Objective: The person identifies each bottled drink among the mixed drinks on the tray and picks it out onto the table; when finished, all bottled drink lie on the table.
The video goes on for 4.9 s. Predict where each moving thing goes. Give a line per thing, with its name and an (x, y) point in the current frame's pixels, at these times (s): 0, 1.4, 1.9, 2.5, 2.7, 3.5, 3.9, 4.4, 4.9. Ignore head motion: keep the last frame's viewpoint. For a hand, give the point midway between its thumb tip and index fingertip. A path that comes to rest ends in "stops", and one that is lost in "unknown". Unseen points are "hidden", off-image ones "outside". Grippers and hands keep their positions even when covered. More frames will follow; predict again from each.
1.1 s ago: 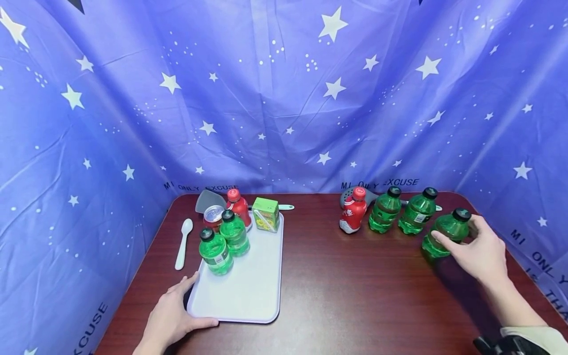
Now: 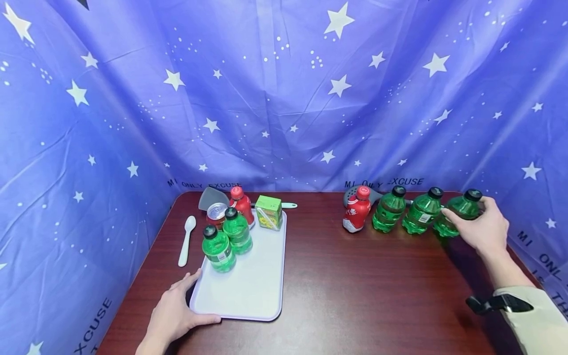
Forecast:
right hand: (469, 206) (468, 206) (468, 206) (492, 161) (470, 148) (327, 164) (294, 182) (254, 210) (243, 220)

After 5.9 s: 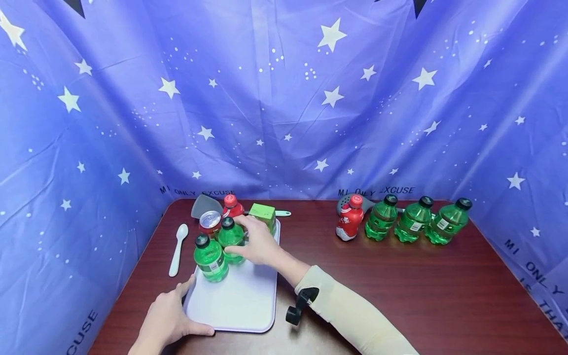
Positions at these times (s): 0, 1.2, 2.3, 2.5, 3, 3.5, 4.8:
green soda bottle: (233, 241) (299, 219) (355, 236) (359, 240) (361, 246) (359, 249) (359, 250)
right hand: (230, 237) (299, 214) (361, 233) (367, 233) (368, 240) (366, 245) (363, 239)

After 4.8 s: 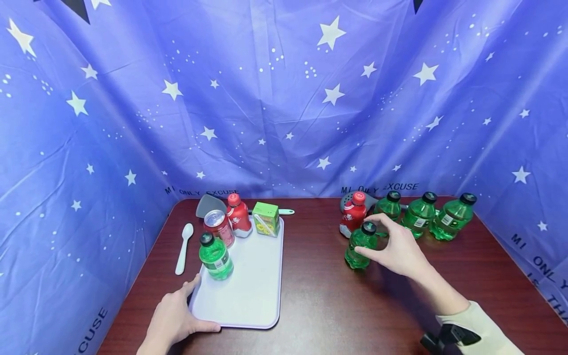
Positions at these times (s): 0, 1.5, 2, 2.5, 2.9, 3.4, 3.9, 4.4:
red drink bottle: (239, 215) (239, 215) (239, 215) (239, 215) (239, 215) (239, 216) (239, 215) (238, 193)
right hand: (365, 236) (273, 189) (240, 188) (234, 193) (231, 201) (232, 206) (234, 211) (233, 189)

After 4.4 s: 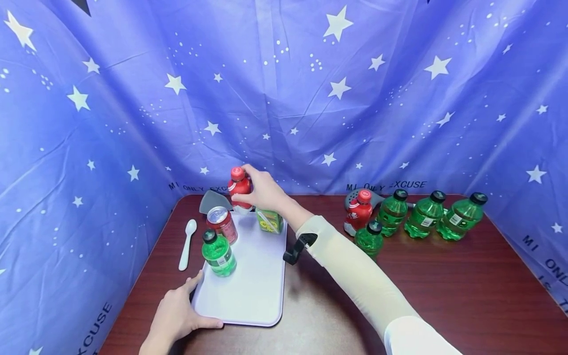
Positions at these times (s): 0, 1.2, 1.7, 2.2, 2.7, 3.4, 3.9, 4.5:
red drink bottle: (241, 189) (281, 175) (320, 179) (361, 173) (403, 182) (418, 217) (419, 233) (410, 243)
right hand: (237, 186) (278, 166) (318, 168) (362, 159) (407, 168) (426, 209) (426, 225) (415, 237)

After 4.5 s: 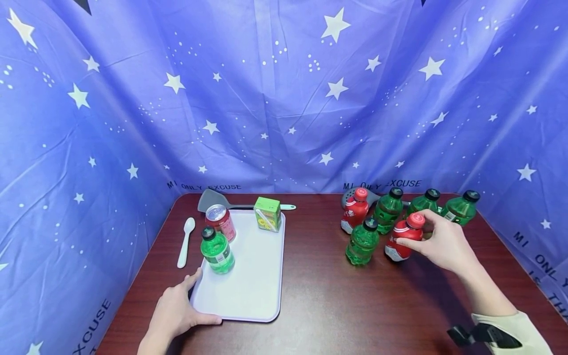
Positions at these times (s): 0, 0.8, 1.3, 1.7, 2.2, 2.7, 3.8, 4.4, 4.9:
green soda bottle: (217, 251) (217, 251) (217, 251) (217, 251) (217, 251) (217, 251) (217, 251) (216, 251) (237, 245)
right hand: (410, 234) (408, 236) (402, 214) (362, 196) (301, 200) (250, 221) (216, 243) (213, 248) (234, 241)

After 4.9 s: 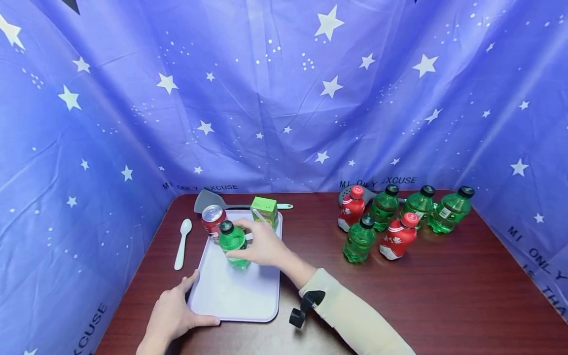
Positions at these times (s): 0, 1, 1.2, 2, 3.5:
green soda bottle: (234, 246) (307, 253) (322, 255) (388, 254) (444, 237)
right hand: (231, 242) (306, 250) (322, 252) (396, 252) (456, 233)

